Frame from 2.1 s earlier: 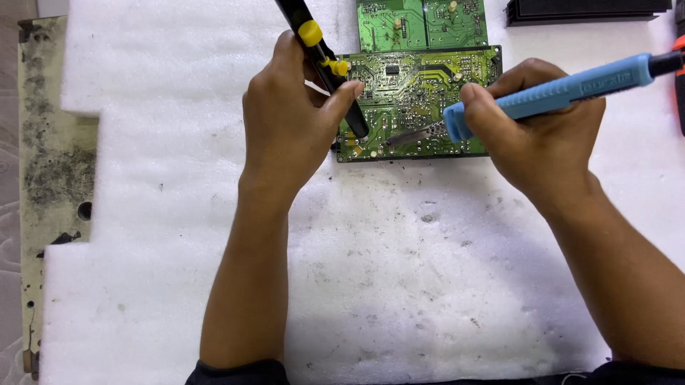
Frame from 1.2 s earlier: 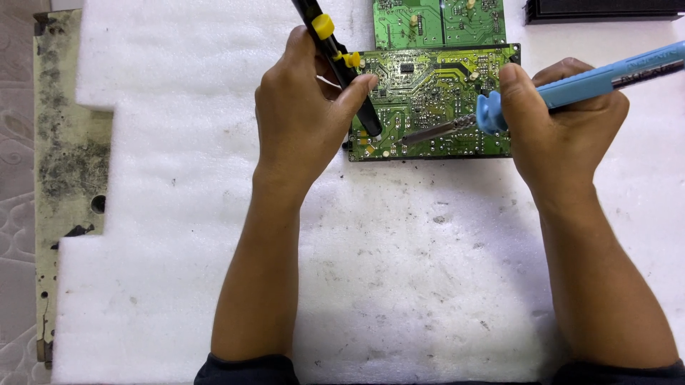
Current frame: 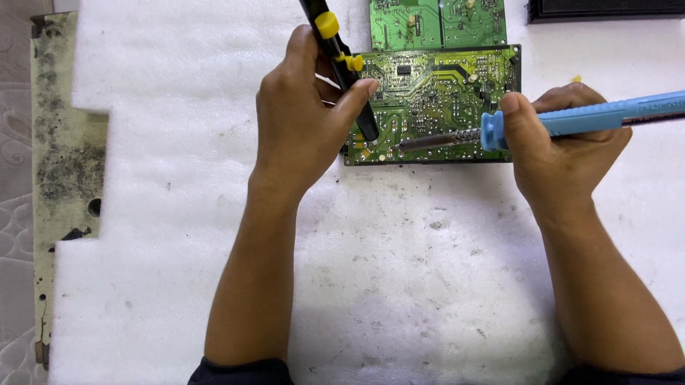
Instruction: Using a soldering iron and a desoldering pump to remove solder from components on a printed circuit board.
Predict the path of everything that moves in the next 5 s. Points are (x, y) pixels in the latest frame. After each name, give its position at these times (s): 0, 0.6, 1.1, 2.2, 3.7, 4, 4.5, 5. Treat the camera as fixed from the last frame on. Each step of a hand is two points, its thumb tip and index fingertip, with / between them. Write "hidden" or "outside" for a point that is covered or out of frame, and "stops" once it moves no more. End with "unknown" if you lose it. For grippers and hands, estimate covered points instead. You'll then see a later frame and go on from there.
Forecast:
blue soldering iron: (557, 123) (554, 125) (556, 115) (548, 93) stops
black and yellow desoldering pump: (338, 56) (330, 55) (303, 55) (297, 51) (309, 59) (312, 60) stops
left hand: (381, 82)/(335, 59) (363, 69)/(328, 29) (326, 65)/(306, 19) (305, 41)/(298, 12) (329, 50)/(319, 18) (330, 51)/(321, 19) (335, 54)/(326, 23) (335, 55)/(328, 24)
right hand: (510, 93)/(531, 116) (509, 100)/(530, 116) (519, 85)/(533, 109) (533, 61)/(531, 89) (512, 80)/(528, 97) (514, 71)/(526, 97) (530, 63)/(539, 94) (526, 66)/(531, 96)

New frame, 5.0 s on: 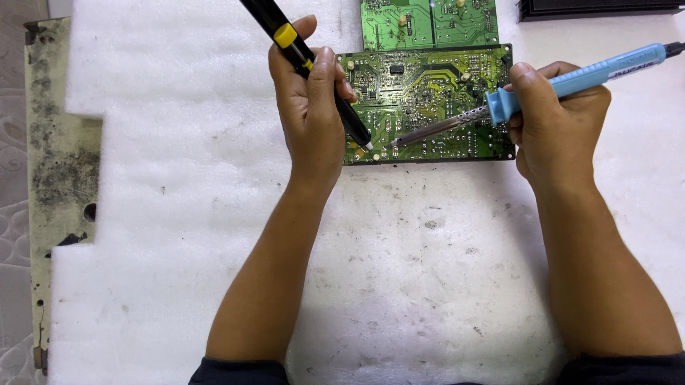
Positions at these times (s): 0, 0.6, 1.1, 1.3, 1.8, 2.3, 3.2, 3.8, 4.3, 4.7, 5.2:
blue soldering iron: (537, 93) (540, 95) (535, 162) (536, 147) (546, 120) (543, 108) (546, 115) (541, 131) (532, 85) (535, 86) (541, 83)
black and yellow desoldering pump: (305, 62) (305, 62) (308, 65) (304, 64) (295, 64) (299, 62) (298, 65) (295, 64) (292, 62) stops
left hand: (324, 57)/(317, 26) (325, 55)/(316, 26) (327, 59)/(318, 28) (323, 58)/(314, 28) (314, 60)/(304, 26) (317, 58)/(310, 27) (312, 55)/(304, 31) (316, 57)/(307, 31) (312, 55)/(303, 29) stops
right hand: (516, 64)/(522, 94) (517, 65)/(526, 97) (477, 127)/(503, 148) (484, 117)/(513, 142) (505, 90)/(518, 118) (504, 83)/(517, 102) (507, 87)/(521, 109) (497, 103)/(517, 123) (519, 55)/(519, 86) (522, 57)/(524, 83) (527, 58)/(526, 86)

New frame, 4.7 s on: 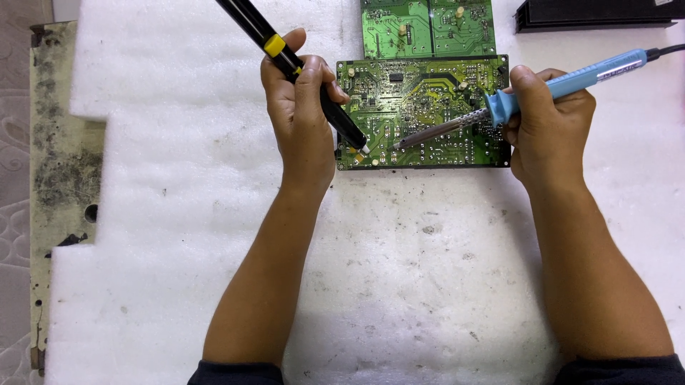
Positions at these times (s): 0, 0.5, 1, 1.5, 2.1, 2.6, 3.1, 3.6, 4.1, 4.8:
right hand: (518, 67)/(520, 93) (523, 68)/(522, 95) (531, 68)/(535, 89) (521, 70)/(520, 94) (504, 76)/(505, 103) (510, 73)/(508, 99) (519, 73)/(523, 94) (528, 73)/(529, 93) (519, 75)/(519, 97) (523, 69)/(524, 93)

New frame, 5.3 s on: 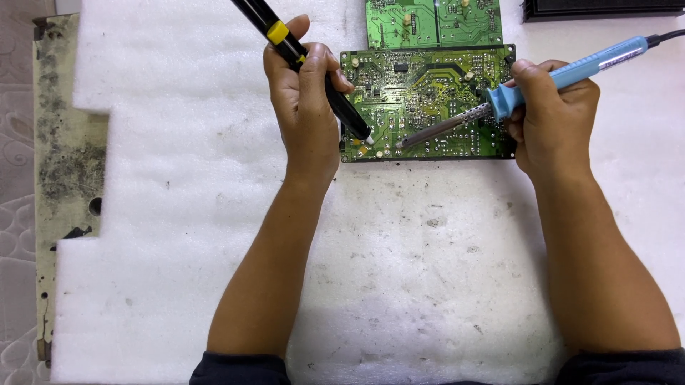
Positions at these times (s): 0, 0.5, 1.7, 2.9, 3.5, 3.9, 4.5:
blue soldering iron: (531, 88) (528, 89) (552, 81) (546, 85) (541, 84) (535, 91) (531, 92)
right hand: (517, 62)/(517, 89) (513, 65)/(515, 92) (538, 57)/(539, 79) (531, 60)/(533, 86) (528, 63)/(526, 85) (518, 65)/(518, 89) (516, 66)/(518, 92)

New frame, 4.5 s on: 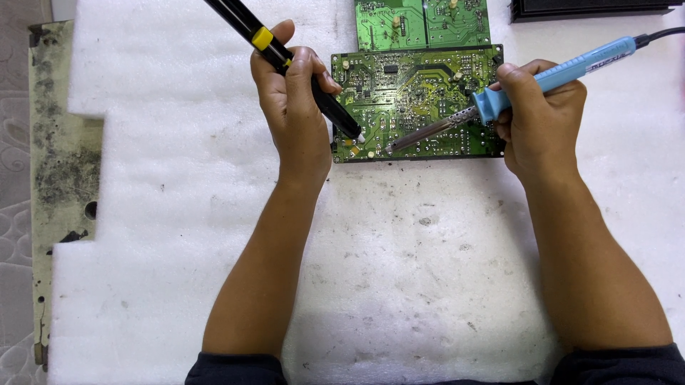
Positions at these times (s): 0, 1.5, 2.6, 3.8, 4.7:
blue soldering iron: (518, 91) (528, 117) (531, 83) (524, 85) (522, 83)
left hand: (302, 55)/(293, 30) (307, 58)/(298, 31) (305, 55)/(297, 31) (292, 57)/(281, 32) (288, 57)/(277, 32)
right hand: (502, 65)/(505, 90) (483, 101)/(502, 114) (514, 61)/(523, 86) (511, 59)/(510, 83) (506, 60)/(507, 85)

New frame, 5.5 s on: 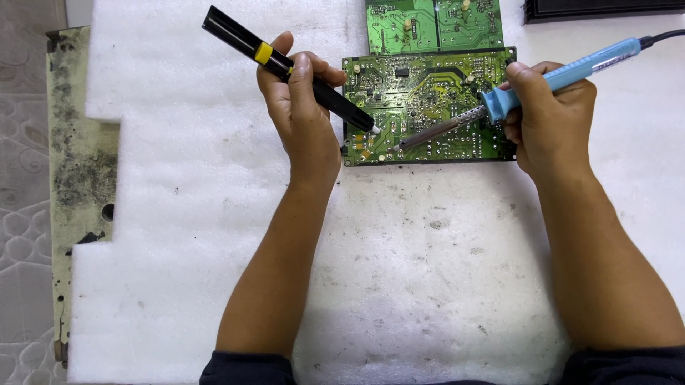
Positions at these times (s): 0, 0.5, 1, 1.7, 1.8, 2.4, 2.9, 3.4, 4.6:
blue soldering iron: (527, 89) (537, 85) (527, 88) (547, 83) (539, 86) stops
left hand: (301, 63)/(290, 38) (299, 63)/(288, 38) (300, 63)/(289, 38) (304, 62)/(292, 38) (305, 62)/(293, 38) (308, 61)/(298, 35) stops
right hand: (511, 64)/(511, 93) (521, 60)/(522, 87) (512, 63)/(510, 89) (531, 58)/(528, 85) (527, 60)/(526, 87) (523, 60)/(521, 88) (524, 61)/(527, 88) (522, 63)/(523, 91) (519, 66)/(521, 93)

